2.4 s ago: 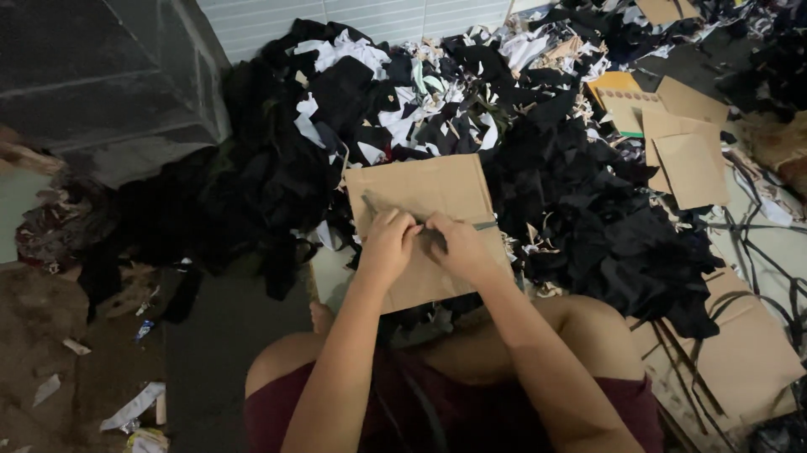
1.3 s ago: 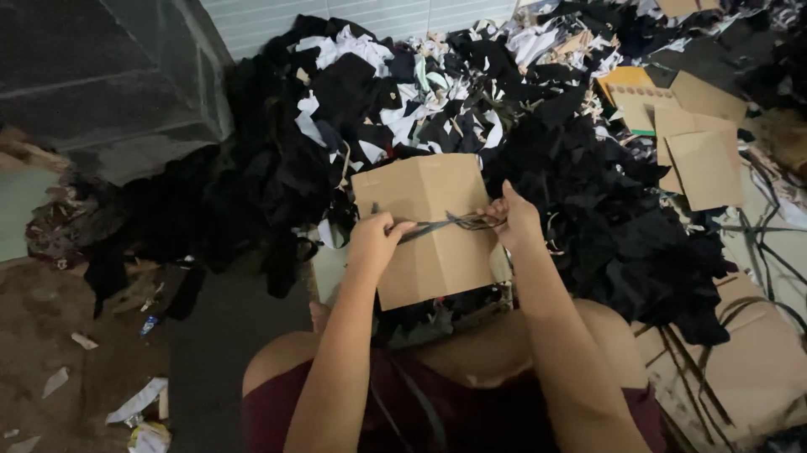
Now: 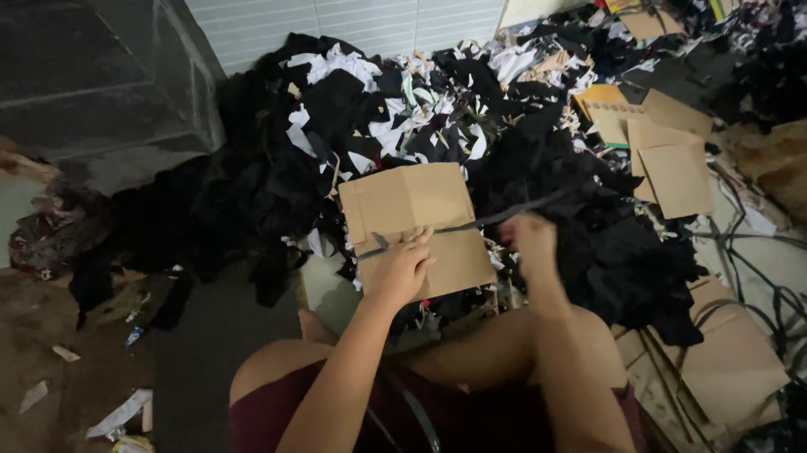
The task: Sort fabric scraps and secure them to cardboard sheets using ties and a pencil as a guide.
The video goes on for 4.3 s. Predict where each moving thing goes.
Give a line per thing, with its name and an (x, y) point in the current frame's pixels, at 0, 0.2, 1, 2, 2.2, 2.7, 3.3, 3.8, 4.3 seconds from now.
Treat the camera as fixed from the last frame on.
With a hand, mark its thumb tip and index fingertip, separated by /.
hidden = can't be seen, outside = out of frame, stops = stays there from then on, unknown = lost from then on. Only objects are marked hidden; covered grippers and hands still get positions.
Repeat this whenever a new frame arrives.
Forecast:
dark gray plastic strap: (435, 230) (437, 232) (427, 233) (409, 239) (401, 240) (418, 228) (416, 226) (413, 225) (421, 231)
left hand: (437, 261)/(422, 264) (439, 262)/(425, 265) (439, 248)/(424, 257) (408, 233)/(396, 246) (393, 228)/(392, 234) (427, 236)/(418, 231) (425, 230)/(416, 222) (420, 223)/(417, 224) (424, 232)/(419, 230)
right hand: (514, 220)/(502, 228) (482, 226)/(473, 221) (451, 202)/(450, 222) (410, 214)/(410, 210) (408, 224)/(403, 220) (419, 232)/(411, 228) (420, 220)/(423, 221) (422, 215)/(428, 210) (432, 237)/(427, 229)

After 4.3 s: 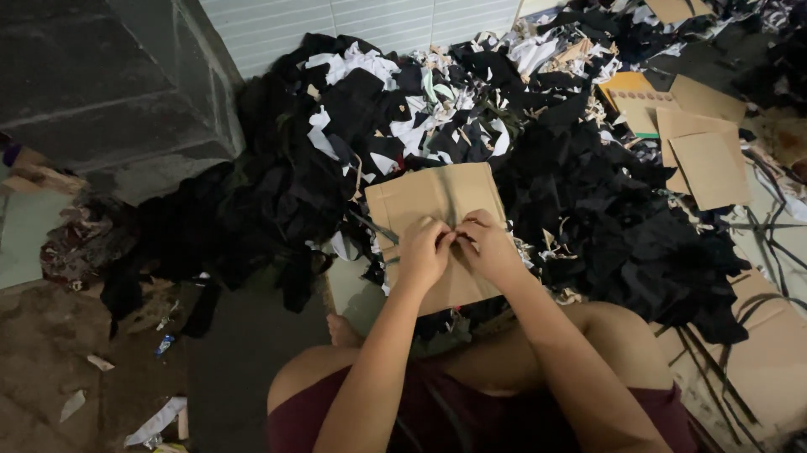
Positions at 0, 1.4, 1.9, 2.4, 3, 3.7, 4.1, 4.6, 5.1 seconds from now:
left hand: (453, 234)/(447, 232) (444, 232)/(434, 215) (441, 255)/(433, 232) (402, 246)/(398, 224) (369, 254)/(361, 243) (391, 254)/(379, 274) (392, 258)/(384, 272) (395, 254)/(387, 265) (440, 275)/(389, 234)
right hand: (459, 239)/(454, 230) (489, 293)/(495, 289) (441, 324)/(443, 324) (439, 321)/(442, 318) (453, 324)/(453, 316) (467, 333)/(472, 314) (471, 321)/(482, 305) (525, 284)/(528, 277) (488, 313)/(490, 315)

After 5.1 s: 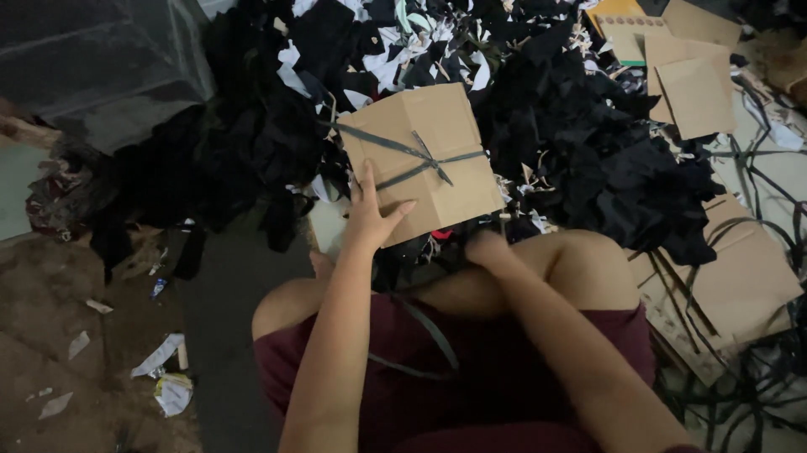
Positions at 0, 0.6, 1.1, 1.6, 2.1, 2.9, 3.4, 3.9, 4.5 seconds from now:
cardboard-topped bundle of fabric scraps: (421, 164) (421, 164) (421, 164) (421, 164) (421, 164) (421, 164) (421, 164) (437, 166) (440, 180)
dark gray plastic strap: (444, 344) (444, 344) (441, 340) (508, 248) (529, 230) (413, 105) (415, 93) (416, 97) (415, 107)
left hand: (413, 196)/(363, 160) (422, 197)/(370, 160) (418, 197)/(367, 161) (415, 198)/(364, 161) (413, 200)/(363, 157) (429, 140)/(425, 153) (417, 105)/(411, 114) (387, 107)/(380, 130) (386, 124)/(372, 141)
right hand: (473, 249)/(475, 251) (486, 232)/(496, 234) (377, 285)/(378, 290) (485, 228)/(486, 235) (504, 192)/(495, 205) (449, 97)/(439, 101) (418, 143)/(424, 134) (431, 148)/(434, 138) (432, 147)/(431, 141)

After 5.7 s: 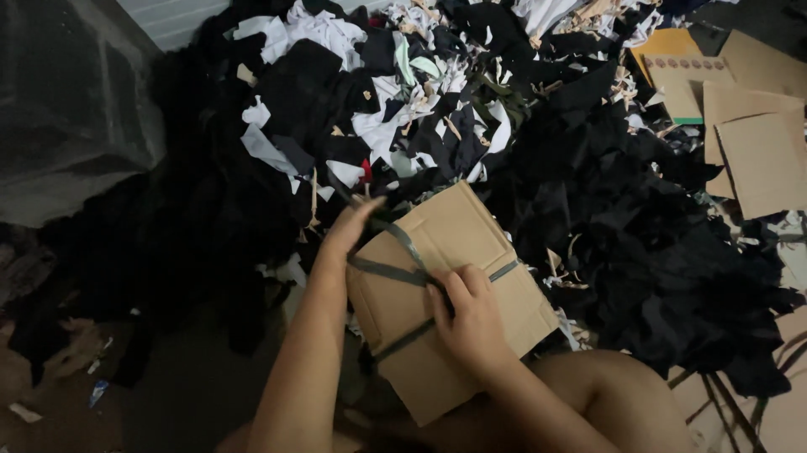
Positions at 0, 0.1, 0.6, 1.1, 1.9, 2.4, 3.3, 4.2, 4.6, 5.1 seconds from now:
dark gray plastic strap: (410, 245) (405, 245) (424, 238) (448, 255) (430, 283) (452, 287) (443, 293) (435, 283) (437, 300) (444, 288)
left hand: (386, 196)/(374, 198) (392, 192)/(383, 191) (381, 130)/(386, 106) (461, 264)/(455, 241) (442, 274)/(427, 251) (449, 290)/(434, 280) (448, 288)/(432, 314) (438, 281)/(431, 296) (439, 273)/(428, 300) (413, 214)/(411, 227)
right hand: (429, 288)/(432, 276) (430, 289)/(433, 277) (436, 273)/(441, 264) (432, 258)/(428, 243) (429, 297)/(418, 286) (470, 282)/(465, 286) (452, 309)/(450, 300) (453, 306)/(451, 296) (461, 323)/(438, 318) (453, 379)/(455, 374)

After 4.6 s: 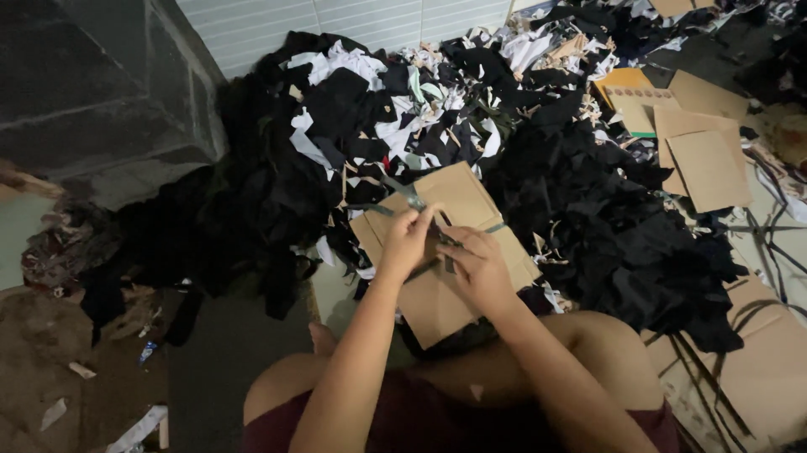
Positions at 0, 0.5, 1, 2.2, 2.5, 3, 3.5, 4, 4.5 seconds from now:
dark gray plastic strap: (436, 232) (442, 245) (450, 247) (436, 239) (443, 238) (437, 238) (463, 241) (453, 231) (440, 231)
left hand: (438, 209)/(430, 234) (418, 191)/(416, 204) (416, 190)/(415, 200) (446, 248)/(434, 248) (396, 202)/(430, 210) (402, 184)/(412, 190) (475, 216)/(478, 232) (437, 256)/(437, 238) (439, 238)/(434, 236)
right hand: (455, 251)/(437, 245) (449, 308)/(451, 306) (469, 323)/(470, 320) (439, 256)/(440, 252) (451, 247)/(455, 255) (453, 259)/(455, 260) (436, 265)/(450, 235) (449, 240)/(439, 243) (439, 249)/(448, 239)

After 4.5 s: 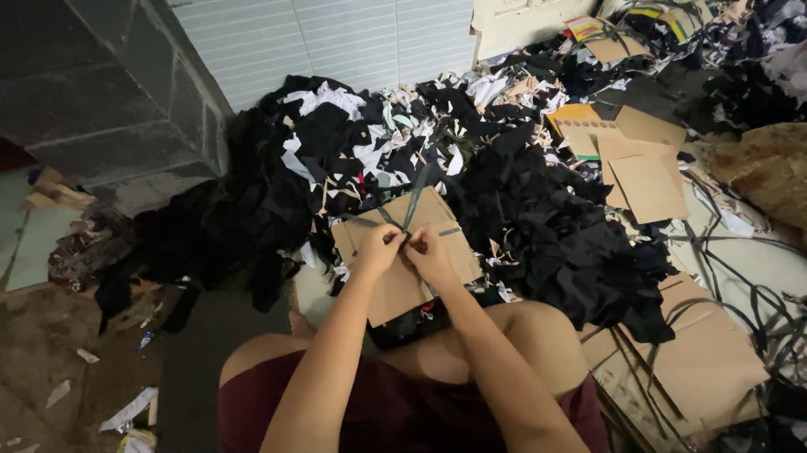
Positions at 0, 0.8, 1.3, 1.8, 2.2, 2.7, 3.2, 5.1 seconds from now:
cardboard-topped bundle of fabric scraps: (405, 254) (405, 254) (405, 254) (405, 254) (405, 254) (405, 254) (398, 260) outside
dark gray plastic strap: (406, 245) (406, 245) (406, 245) (406, 245) (406, 245) (406, 245) (395, 255) outside
dark gray plastic strap: (406, 230) (408, 243) (406, 241) (403, 245) (397, 246) (397, 247) (377, 250) outside
left hand: (405, 235)/(402, 234) (407, 250)/(406, 247) (410, 244)/(408, 242) (408, 240)/(407, 241) (401, 223)/(396, 231) (394, 227)/(394, 240) (359, 283)/(353, 285) (283, 306)/(297, 299)
right hand: (406, 245)/(413, 237) (410, 261)/(413, 260) (412, 254)/(417, 246) (416, 252)/(423, 257) (414, 270)/(413, 267) (406, 253)/(427, 234) (402, 268)/(417, 268) (175, 353)/(167, 323)

